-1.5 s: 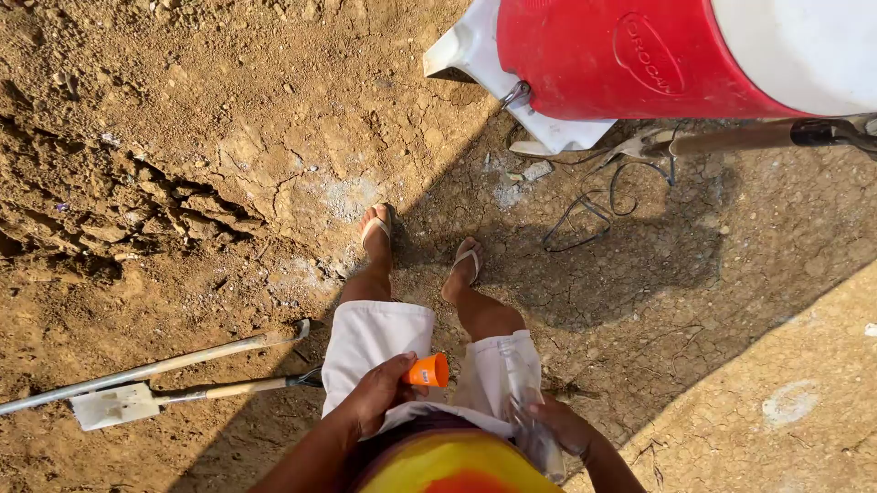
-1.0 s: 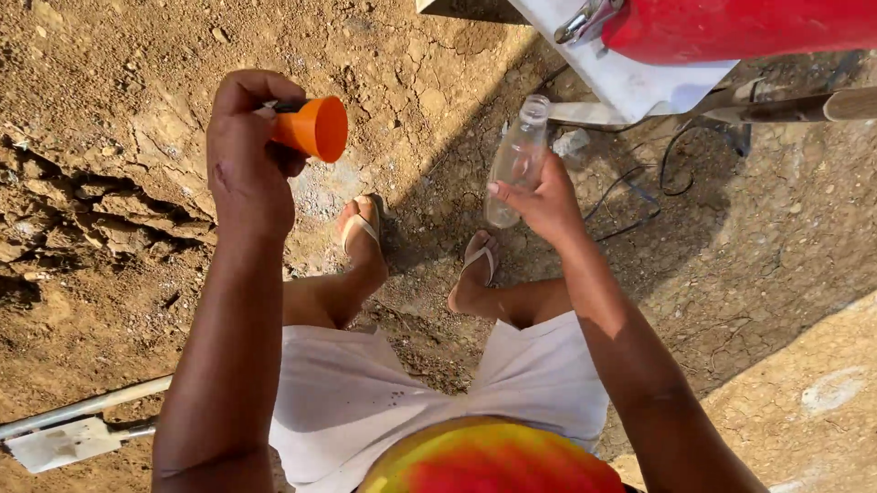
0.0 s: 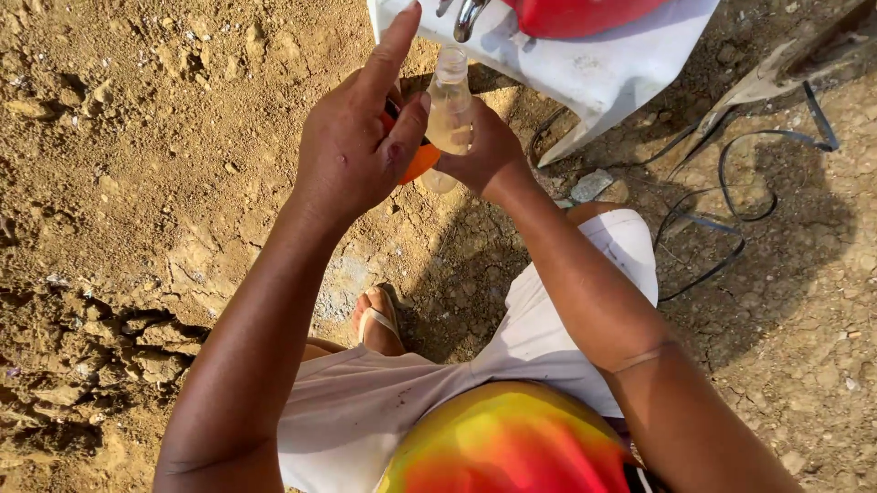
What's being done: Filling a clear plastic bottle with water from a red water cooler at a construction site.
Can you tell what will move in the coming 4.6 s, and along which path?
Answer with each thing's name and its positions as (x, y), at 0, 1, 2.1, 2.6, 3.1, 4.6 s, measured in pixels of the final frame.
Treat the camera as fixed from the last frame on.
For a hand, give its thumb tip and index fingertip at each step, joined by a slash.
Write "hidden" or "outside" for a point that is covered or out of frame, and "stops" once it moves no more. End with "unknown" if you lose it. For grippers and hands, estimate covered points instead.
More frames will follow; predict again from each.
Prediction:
clear plastic bottle: (448, 120) (443, 94) (439, 134) (454, 133) stops
orange plastic bottle cap: (415, 155) (456, 179) (411, 325) (436, 316) (435, 318) (431, 334)
left hand: (425, 103)/(407, 24) (457, 128)/(453, 22) (419, 280)/(413, 251) (445, 276)/(434, 257) (449, 277)/(436, 260) (448, 296)/(438, 275)
right hand: (419, 154)/(441, 104) (433, 131)/(443, 99) (425, 147)/(435, 110) (454, 131)/(463, 109) (451, 137)/(461, 104) (455, 140)/(467, 111)

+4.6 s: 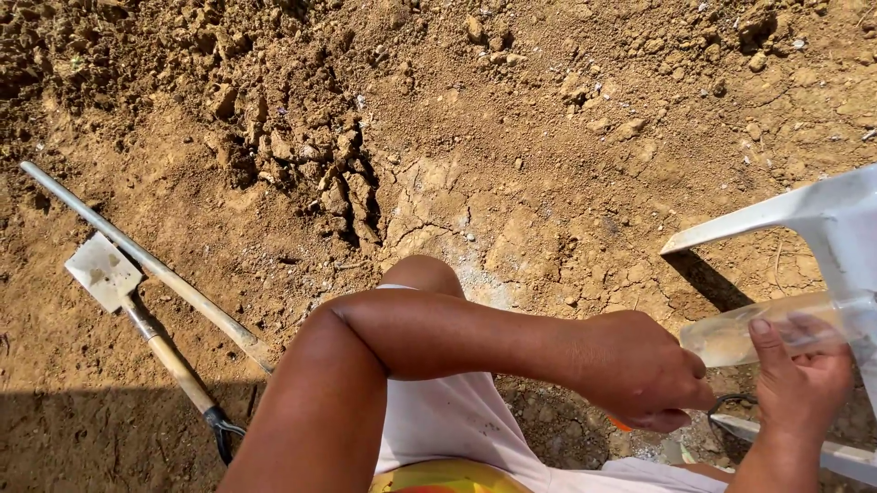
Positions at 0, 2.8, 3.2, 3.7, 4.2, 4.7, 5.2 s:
clear plastic bottle: (761, 330) (774, 336) (766, 337) (767, 338) (754, 330) (751, 321) (810, 316)
orange plastic bottle cap: (621, 423) (648, 424) (635, 427) (643, 428) (648, 416) (640, 410) hidden
left hand: (682, 427)/(687, 404) (701, 432)/(709, 409) (699, 433)/(698, 411) (705, 438)/(707, 412) (715, 428)/(713, 401) (701, 417)/(699, 394) (699, 417)/(705, 390)
right hand: (757, 331)/(792, 328) (815, 332)/(812, 331) (773, 334)/(791, 332) (791, 339)/(794, 342) (769, 324)/(765, 320) (776, 325)/(779, 321) (797, 318)/(838, 308)

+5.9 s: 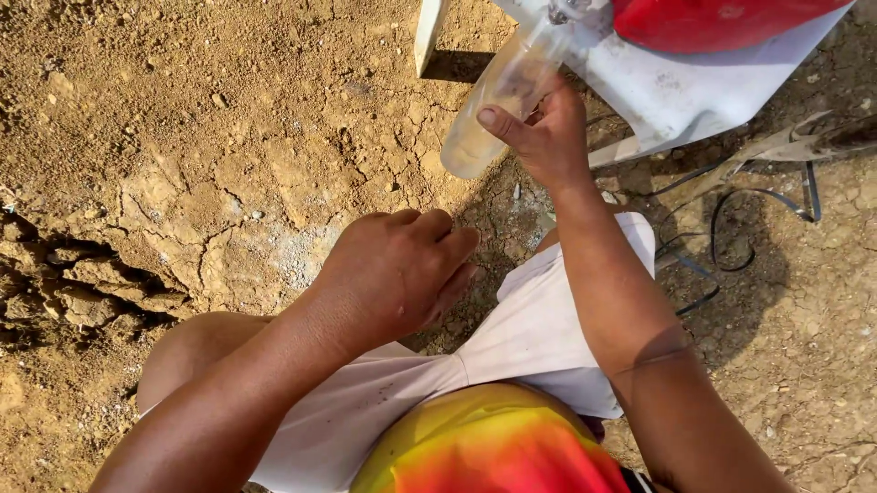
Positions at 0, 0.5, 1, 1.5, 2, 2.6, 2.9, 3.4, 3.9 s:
orange plastic bottle cap: hidden hidden hidden hidden hidden hidden hidden (438, 302) (494, 173)
left hand: (470, 274)/(461, 251) (471, 270)/(464, 247) (473, 272)/(464, 247) (470, 270)/(463, 248) (470, 271)/(461, 249) (472, 269)/(462, 245) (472, 270)/(462, 248) (466, 260)/(463, 233) (536, 129)/(571, 60)

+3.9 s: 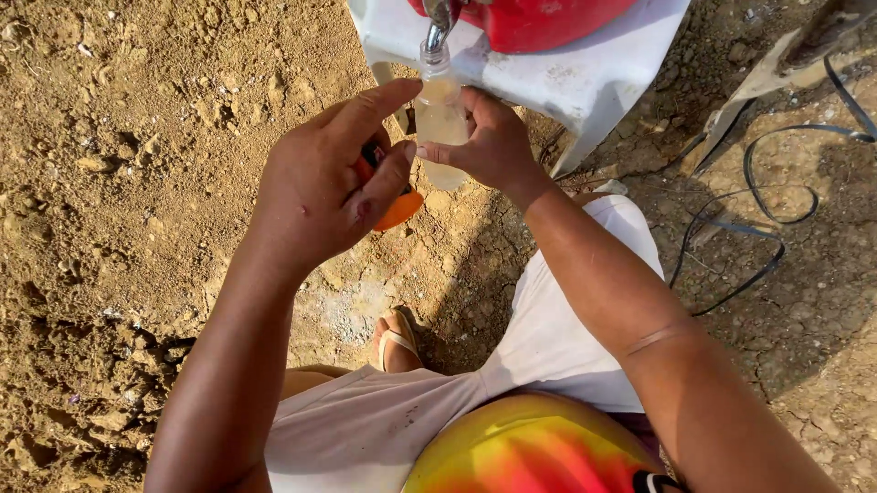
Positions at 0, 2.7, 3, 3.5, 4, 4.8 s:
clear plastic bottle: (441, 123) (438, 116) (438, 114) (440, 114) (440, 111) (440, 103)
orange plastic bottle cap: (391, 200) (415, 112) (415, 111) (415, 112) (415, 113) (413, 119)
left hand: (412, 151)/(413, 87) (412, 39)/(438, 10) (414, 39)/(429, 15) (417, 36)/(442, 2) (426, 42)/outside (437, 70)/outside

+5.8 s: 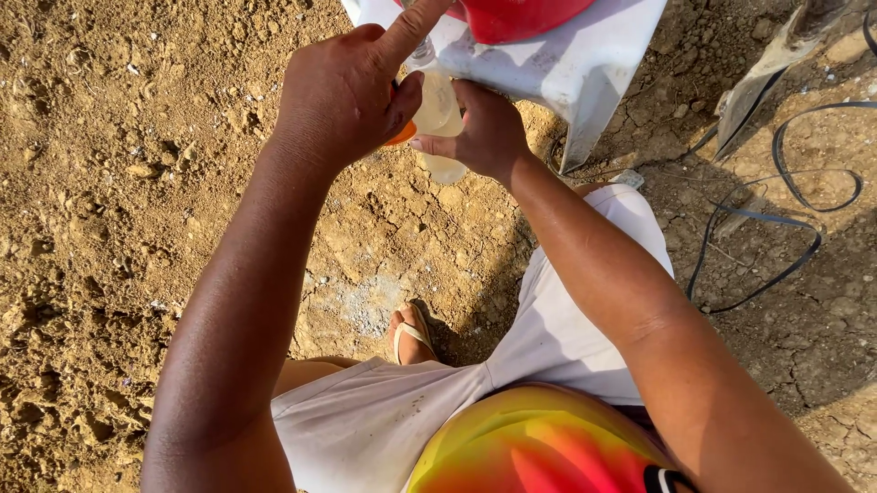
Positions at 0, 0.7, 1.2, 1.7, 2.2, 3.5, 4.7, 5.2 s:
clear plastic bottle: (437, 114) (438, 117) (442, 182) (423, 245) (369, 417) hidden hidden hidden
orange plastic bottle cap: (401, 133) (355, 236) (320, 316) (282, 322) (163, 364) (276, 285) (288, 278) (288, 282)
left hand: (418, 74)/outside (340, 94)/(356, 37) (282, 273)/(268, 258) (229, 299)/(226, 280) (90, 341)/(119, 331) (230, 254)/(243, 248) (247, 248)/(257, 243) (243, 251)/(255, 245)
right hand: (415, 151)/(434, 99) (421, 155)/(438, 112) (433, 215)/(430, 181) unknown

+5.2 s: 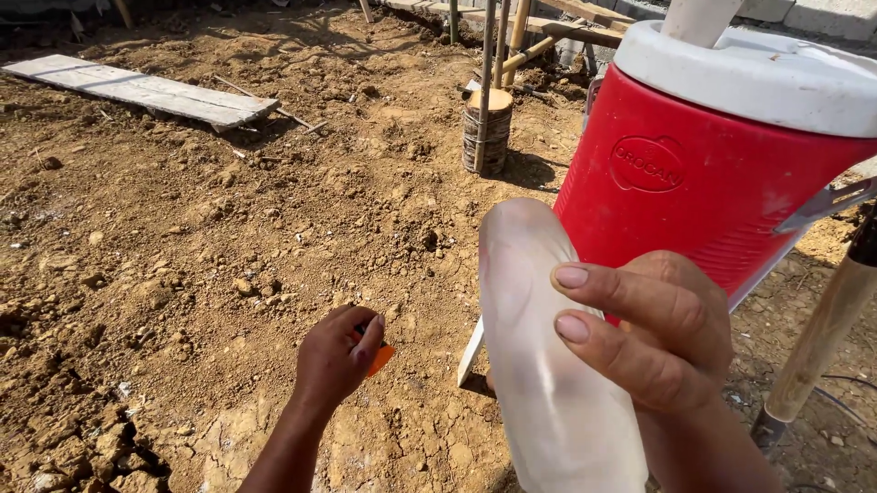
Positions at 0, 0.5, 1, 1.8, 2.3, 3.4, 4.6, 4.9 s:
clear plastic bottle: (558, 359) (543, 362) (532, 393) (542, 379) (548, 377) (559, 332) (534, 348) (537, 343)
right hand: (571, 329)/(572, 320) (531, 347)/(550, 324) (497, 351)/(525, 326) (486, 344)/(538, 306) (522, 359)/(550, 331) (562, 316)/(577, 296) (470, 348)/(522, 281) (470, 345)/(523, 272)

